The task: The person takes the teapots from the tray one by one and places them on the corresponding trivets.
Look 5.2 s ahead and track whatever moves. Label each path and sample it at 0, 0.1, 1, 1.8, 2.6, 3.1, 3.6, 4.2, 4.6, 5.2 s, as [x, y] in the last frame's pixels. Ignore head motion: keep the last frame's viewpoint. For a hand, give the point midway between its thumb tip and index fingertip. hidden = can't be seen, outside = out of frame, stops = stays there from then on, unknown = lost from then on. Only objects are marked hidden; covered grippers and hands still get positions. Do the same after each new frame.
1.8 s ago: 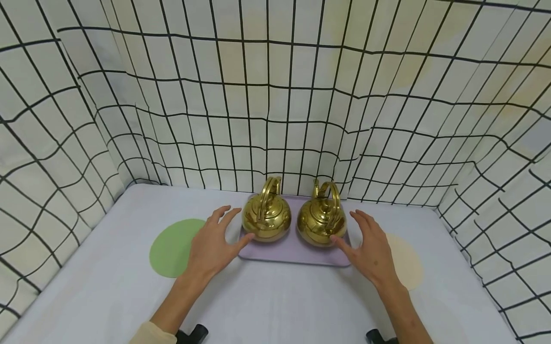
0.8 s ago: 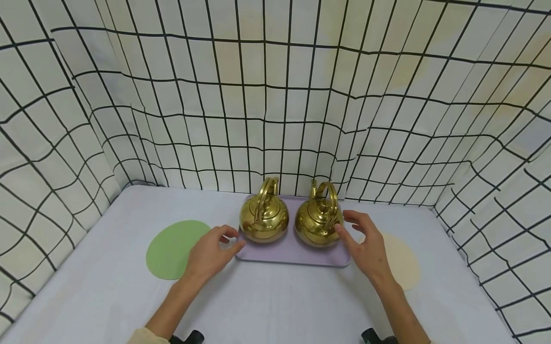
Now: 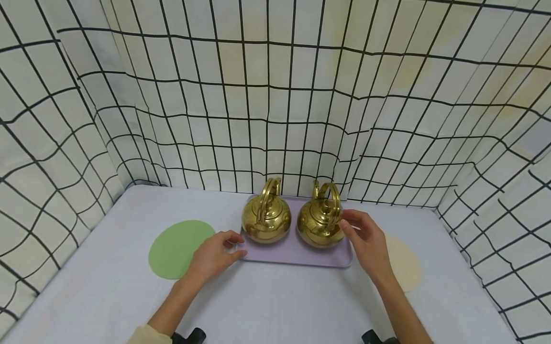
gold metal teapot: [322, 221] [322, 221] [322, 221] [322, 220] [322, 220] [325, 222] [328, 220] [333, 219] [335, 219] [341, 220]
right hand: [331, 216] [331, 216] [329, 214] [323, 212] [323, 212] [325, 211] [329, 210] [335, 210] [338, 210] [344, 211]

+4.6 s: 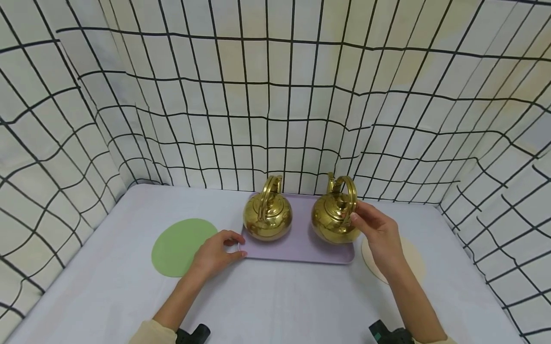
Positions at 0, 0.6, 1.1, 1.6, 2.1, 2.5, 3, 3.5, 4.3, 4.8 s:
gold metal teapot: [337, 216] [343, 217] [346, 218] [350, 219] [354, 219] [357, 219] [361, 221] [367, 221] [375, 223] [382, 225]
right hand: [339, 208] [345, 209] [349, 210] [354, 210] [358, 211] [361, 211] [367, 212] [373, 212] [382, 215] [389, 216]

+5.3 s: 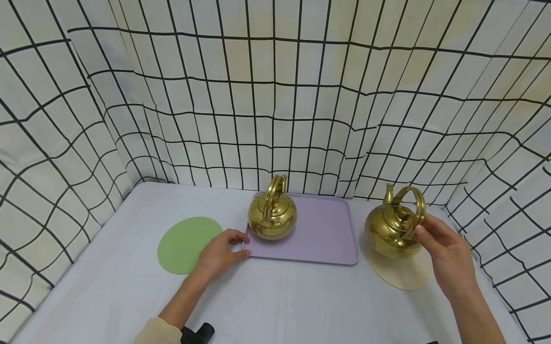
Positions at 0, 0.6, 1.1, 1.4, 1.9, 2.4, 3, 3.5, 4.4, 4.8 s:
gold metal teapot: [394, 228] [399, 231] [404, 236] [407, 240] [409, 243] [408, 245] stops
right hand: [402, 219] [408, 222] [415, 225] [417, 229] [419, 233] [418, 237] [418, 241] [419, 244] [433, 231] [426, 229]

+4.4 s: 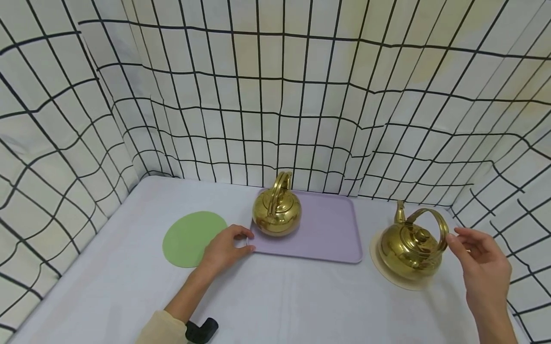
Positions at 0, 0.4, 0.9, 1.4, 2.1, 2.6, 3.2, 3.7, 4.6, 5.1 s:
right hand: [438, 231] [432, 229] [409, 227] [392, 226] [363, 227] [351, 231] [341, 237] [334, 244] [328, 252] [325, 255]

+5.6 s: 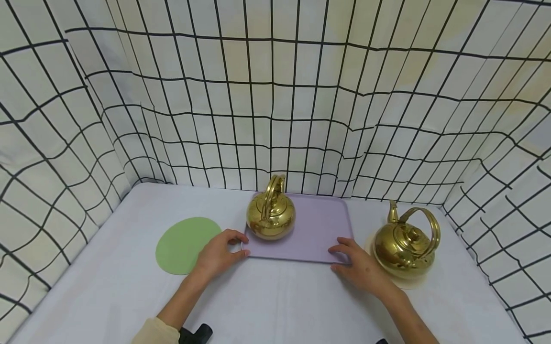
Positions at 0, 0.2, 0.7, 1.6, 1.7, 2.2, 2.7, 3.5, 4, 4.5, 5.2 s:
left hand: [237, 247] [238, 247] [238, 247] [229, 210] [230, 208] [235, 201] [241, 200] [249, 198] [253, 198] [254, 198] [256, 196]

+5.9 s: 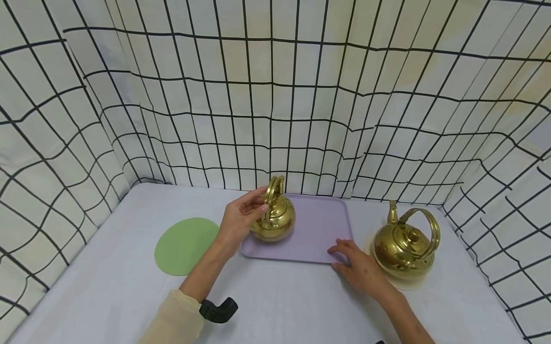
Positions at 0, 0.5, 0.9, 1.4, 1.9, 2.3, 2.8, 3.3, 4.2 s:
gold metal teapot: [271, 215] [270, 217] [264, 210] [259, 209] [256, 211] [249, 212] [241, 212] [234, 214] [218, 217]
left hand: [258, 197] [256, 199] [249, 195] [244, 193] [238, 194] [231, 192] [223, 193] [214, 195] [192, 195]

